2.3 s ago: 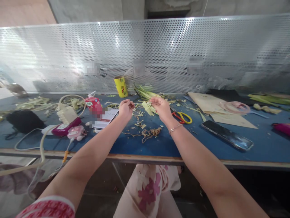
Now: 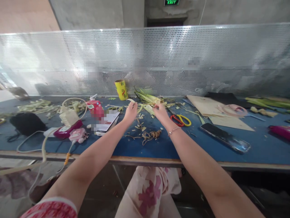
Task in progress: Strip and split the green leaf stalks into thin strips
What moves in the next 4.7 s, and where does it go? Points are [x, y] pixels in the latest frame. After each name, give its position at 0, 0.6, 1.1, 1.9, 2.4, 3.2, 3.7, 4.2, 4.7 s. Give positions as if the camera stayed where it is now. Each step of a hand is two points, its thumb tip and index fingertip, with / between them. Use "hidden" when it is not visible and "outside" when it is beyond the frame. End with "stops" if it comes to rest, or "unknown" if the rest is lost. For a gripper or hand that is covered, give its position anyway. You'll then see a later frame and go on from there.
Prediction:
pale green knotted leaf strip: [146, 108] [146, 110] [143, 113] [146, 107] [144, 107] [146, 110] [146, 111] [143, 112] [147, 108]
left hand: [138, 103]/[137, 107] [144, 105]/[142, 110] [144, 106]/[144, 110] [145, 104]/[142, 108] [139, 100]/[136, 106] [142, 107]/[144, 111] [145, 105]/[149, 111] [143, 109]/[143, 112] [146, 107]/[144, 110]
right hand: [152, 107]/[152, 107] [147, 105]/[146, 111] [144, 106]/[148, 110] [149, 103]/[153, 107] [147, 102]/[150, 107] [147, 110]/[151, 112] [150, 107]/[152, 109] [146, 108]/[150, 111] [149, 105]/[153, 108]

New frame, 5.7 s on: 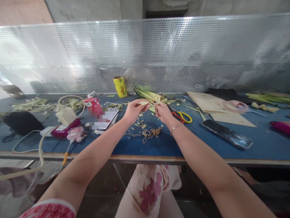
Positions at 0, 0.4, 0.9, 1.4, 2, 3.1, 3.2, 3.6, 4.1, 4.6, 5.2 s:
pale green knotted leaf strip: [149, 106] [148, 106] [151, 112] [150, 106] [145, 105] [148, 105] [148, 105] [148, 106] [147, 107] [147, 107] [148, 110]
left hand: [148, 102]/[147, 102] [150, 106]/[149, 108] [150, 116]/[154, 109] [153, 110]/[151, 114] [145, 106]/[142, 108] [148, 111]/[146, 109] [148, 110]/[145, 110] [147, 108]/[143, 110] [145, 109]/[142, 110] [146, 110]/[142, 110] [148, 115]/[146, 113]

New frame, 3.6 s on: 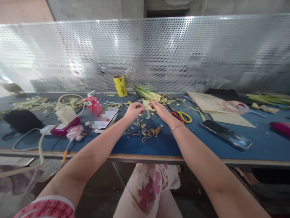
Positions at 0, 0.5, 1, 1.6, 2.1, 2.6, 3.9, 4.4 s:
left hand: [147, 107]/[143, 109] [145, 109]/[142, 109] [145, 109]/[142, 109] [148, 114]/[146, 113] [148, 104]/[147, 112] [148, 107]/[146, 111] stops
right hand: [150, 102]/[147, 106] [148, 106]/[149, 108] [148, 107]/[151, 110] [150, 110]/[144, 110] [150, 109]/[145, 103] [150, 105]/[149, 109] [145, 105]/[147, 106] [144, 107]/[148, 110]

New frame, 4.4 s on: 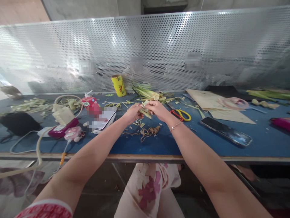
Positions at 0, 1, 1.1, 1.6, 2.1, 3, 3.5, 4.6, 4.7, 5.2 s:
left hand: [145, 106]/[144, 107] [143, 107]/[145, 105] [143, 107]/[145, 105] [143, 107]/[145, 104] [146, 106]/[142, 102] [144, 107]/[141, 102] [142, 107]/[142, 101] [144, 105]/[141, 104] [143, 105]/[140, 104] [140, 107]/[139, 104]
right hand: [143, 106]/[146, 109] [143, 106]/[145, 105] [143, 106]/[145, 105] [143, 105]/[145, 103] [144, 101]/[146, 103] [142, 106]/[145, 104] [145, 105]/[147, 103] [146, 102]/[146, 104] [147, 100]/[148, 103] [144, 102]/[145, 107]

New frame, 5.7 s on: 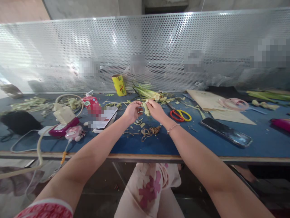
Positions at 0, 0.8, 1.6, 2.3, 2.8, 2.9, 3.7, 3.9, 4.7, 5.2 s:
pale green knotted leaf strip: [145, 107] [146, 105] [147, 105] [149, 106] [150, 106] [150, 106] [151, 106] [150, 106] [152, 107] [153, 107]
left hand: [141, 106]/[140, 104] [140, 104]/[143, 100] [141, 104]/[141, 102] [143, 108]/[150, 106] [152, 112]/[151, 107] [152, 112]/[151, 107] [152, 106]/[149, 104] [153, 109]/[149, 105] [153, 112]/[152, 105] [152, 112]/[153, 105]
right hand: [146, 102]/[149, 107] [148, 98]/[150, 104] [154, 96]/[153, 101] [155, 96]/[153, 100] [155, 95]/[154, 100] [156, 95]/[154, 100] [157, 94]/[155, 99] stops

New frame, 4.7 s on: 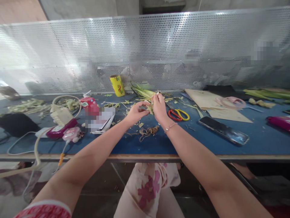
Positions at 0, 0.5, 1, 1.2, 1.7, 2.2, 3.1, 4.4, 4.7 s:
pale green knotted leaf strip: [150, 107] [150, 107] [150, 107] [150, 107] [150, 107] [151, 108] [151, 108] [145, 106] [142, 106]
left hand: [151, 112]/[150, 106] [150, 112]/[150, 105] [149, 110]/[147, 104] [150, 110]/[148, 105] [153, 115]/[152, 111] [152, 114]/[152, 109] [151, 115]/[148, 106] [143, 106]/[143, 108] [142, 103]/[140, 108]
right hand: [156, 93]/[153, 99] [155, 93]/[153, 99] [156, 93]/[154, 99] [156, 93]/[154, 99] [158, 93]/[155, 100] [160, 94]/[157, 101] [161, 91]/[158, 97] [153, 96]/[151, 102] [145, 96]/[143, 100]

